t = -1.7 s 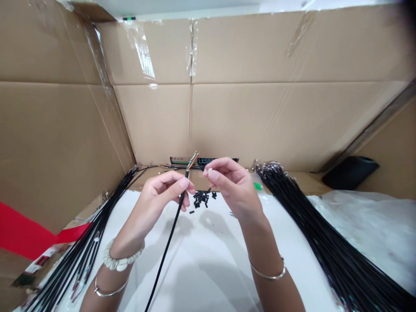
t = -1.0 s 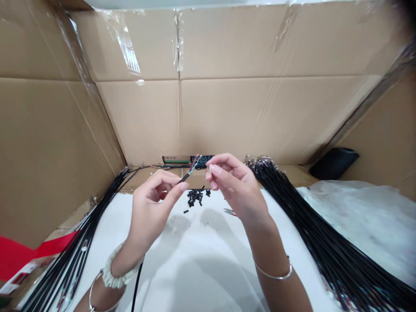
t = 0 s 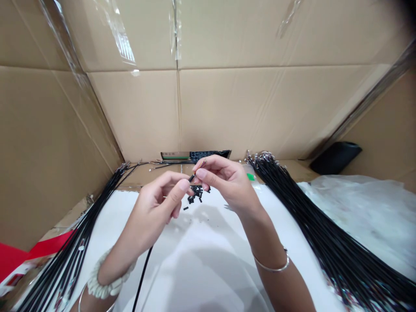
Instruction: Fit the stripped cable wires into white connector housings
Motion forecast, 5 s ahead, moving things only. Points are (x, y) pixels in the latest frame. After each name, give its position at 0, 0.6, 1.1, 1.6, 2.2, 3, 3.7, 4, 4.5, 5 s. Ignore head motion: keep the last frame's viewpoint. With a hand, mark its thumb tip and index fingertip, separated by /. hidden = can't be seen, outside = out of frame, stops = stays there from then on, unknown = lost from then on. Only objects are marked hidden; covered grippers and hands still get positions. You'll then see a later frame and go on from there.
black cable with stripped colored wires: (191, 179) (185, 176) (184, 176) (185, 175) (175, 187) (185, 172) stops
left hand: (192, 181)/(193, 188) (190, 177)/(190, 187) (188, 177)/(189, 181) (187, 178)/(190, 183) (187, 175)/(188, 173) (185, 171)/(184, 175) (186, 172)/(186, 176) (185, 173)/(183, 173) (187, 174)/(188, 174) (184, 175)/(185, 179)
right hand: (193, 172)/(195, 171) (193, 168)/(195, 168) (190, 169)/(197, 170) (192, 167)/(197, 169) (189, 173)/(189, 173) (188, 174)/(189, 177) (188, 172)/(190, 172) (189, 174)/(187, 176) (189, 178)/(185, 180) (189, 176)/(192, 177)

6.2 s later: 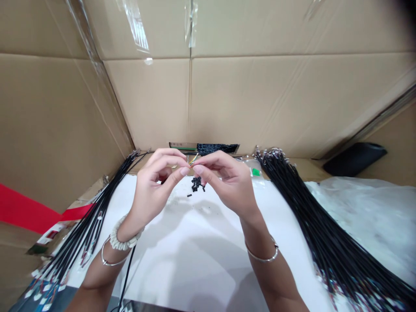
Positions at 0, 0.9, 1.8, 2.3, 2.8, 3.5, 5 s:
black cable with stripped colored wires: (190, 165) (190, 167) (167, 174) (169, 169) (170, 172) (171, 170) (167, 164)
small white connector housing: hidden hidden hidden (202, 159) (196, 166) hidden (191, 158)
left hand: (188, 168)/(189, 169) (189, 170)/(190, 173) (186, 165)/(189, 169) (188, 165)/(192, 167) (189, 164)/(191, 169) (189, 165)/(191, 165) (184, 158)/(186, 159)
right hand: (194, 169)/(193, 169) (214, 168)/(217, 163) (209, 169)/(205, 165) (201, 163)/(197, 157) (197, 164)/(193, 158) (195, 160)/(196, 164) (192, 157)/(188, 154)

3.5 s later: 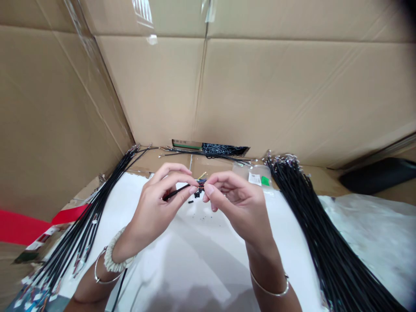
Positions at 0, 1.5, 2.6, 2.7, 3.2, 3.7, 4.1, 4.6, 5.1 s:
black cable with stripped colored wires: (173, 193) (169, 186) (169, 185) (169, 185) (170, 185) (174, 189) (169, 189) (174, 194) (173, 195)
small white connector housing: hidden (199, 181) (196, 180) (196, 180) (198, 181) (189, 174) (181, 169) (189, 167) (186, 167)
left hand: (195, 186)/(197, 187) (189, 177)/(192, 179) (190, 177)/(191, 180) (190, 177)/(192, 180) (190, 177)/(192, 180) (197, 180)/(197, 183) (184, 175)/(182, 182) (187, 180)/(198, 175) (194, 182)/(197, 180)
right hand: (204, 185)/(205, 189) (201, 179)/(196, 176) (196, 182)/(198, 180) (195, 182)/(197, 181) (201, 177)/(202, 175) (204, 171)/(205, 176) (203, 173)/(204, 178) (205, 180)/(204, 181) (205, 185)/(204, 185)

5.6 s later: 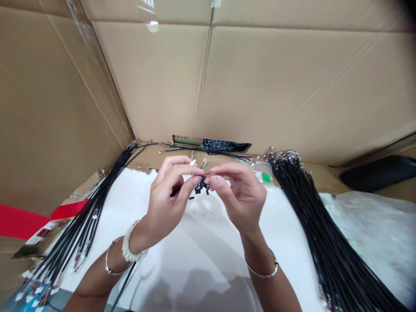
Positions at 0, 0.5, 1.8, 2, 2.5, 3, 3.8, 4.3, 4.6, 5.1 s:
black cable with stripped colored wires: (176, 191) (178, 188) (184, 188) (180, 190) (184, 185) (191, 190) (185, 183) (182, 187) (185, 190) (181, 188)
small white connector housing: (193, 162) (196, 162) (202, 167) (202, 166) (210, 166) (217, 171) (211, 172) (208, 166) (212, 169) (211, 175)
left hand: (196, 177)/(202, 174) (193, 175)/(203, 171) (205, 181)/(207, 183) (205, 180)/(206, 182) (203, 176)/(204, 179) (207, 183)/(208, 183) (199, 182)/(200, 183) (199, 177)/(202, 178) (203, 180)/(203, 181) (200, 178)/(202, 180)
right hand: (210, 177)/(211, 173) (209, 177)/(207, 181) (212, 172)/(207, 170) (212, 167)/(208, 173) (225, 159)/(225, 164) (217, 173)/(218, 186) (210, 172)/(208, 181) (202, 176)/(207, 183) (210, 171)/(209, 175) (209, 175)/(210, 185)

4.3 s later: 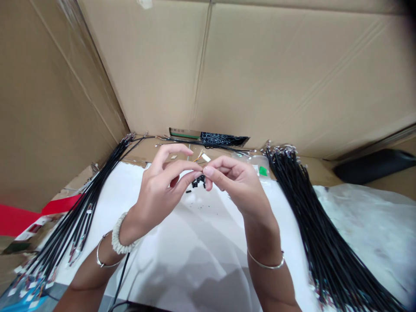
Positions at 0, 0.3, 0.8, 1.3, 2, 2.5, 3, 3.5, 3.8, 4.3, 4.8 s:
black cable with stripped colored wires: (178, 180) (181, 183) (177, 181) (175, 173) (172, 171) (173, 171) (173, 171) (173, 171) (172, 171) (180, 181) (189, 179)
small white connector housing: (206, 158) (210, 161) (209, 168) (203, 171) (199, 170) (197, 170) (197, 168) (200, 168) (201, 168) (213, 181) (209, 178)
left hand: (196, 170)/(199, 170) (200, 173)/(201, 174) (197, 171)/(199, 173) (192, 168)/(194, 171) (190, 167)/(191, 171) (190, 167)/(189, 172) (190, 166)/(190, 171) (193, 166)/(192, 168) (193, 166)/(195, 165) (207, 180)/(207, 179) (194, 162)/(193, 167)
right hand: (200, 169)/(205, 176) (208, 163)/(207, 168) (207, 168)/(208, 177) (201, 171)/(197, 175) (196, 171)/(195, 175) (194, 171)/(195, 179) (195, 171)/(194, 179) (197, 170)/(197, 177) (200, 170)/(197, 176) (205, 162)/(206, 162) (205, 162)/(205, 165)

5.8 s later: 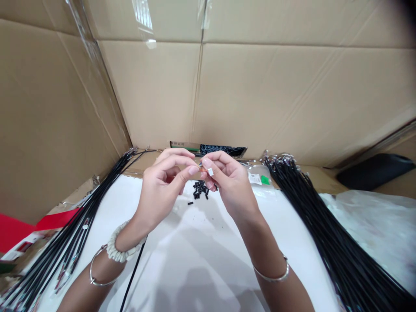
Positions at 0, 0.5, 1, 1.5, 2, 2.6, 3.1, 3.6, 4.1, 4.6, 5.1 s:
black cable with stripped colored wires: (195, 166) (174, 181) (173, 178) (174, 175) (175, 176) (173, 176) (171, 176) (168, 176) stops
small white connector housing: (211, 172) (208, 171) (204, 164) (204, 162) (205, 163) (204, 169) (200, 172) (198, 172) (198, 171) stops
left hand: (198, 165)/(198, 170) (198, 173)/(199, 178) (195, 170)/(197, 174) (191, 168)/(196, 170) (193, 170)/(196, 172) (191, 169)/(195, 173) (187, 170)/(188, 177) (186, 169)/(187, 177) (187, 169)/(187, 176) (183, 168)/(189, 174) (181, 165)/(188, 171)
right hand: (201, 158)/(204, 163) (210, 158)/(206, 155) (204, 169)/(203, 173) (206, 160)/(206, 168) (203, 164)/(205, 166) (200, 171)/(204, 177) (196, 172)/(199, 178) (194, 172)/(197, 177) (195, 172)/(197, 176) (194, 171)/(193, 174) (192, 170)/(191, 172)

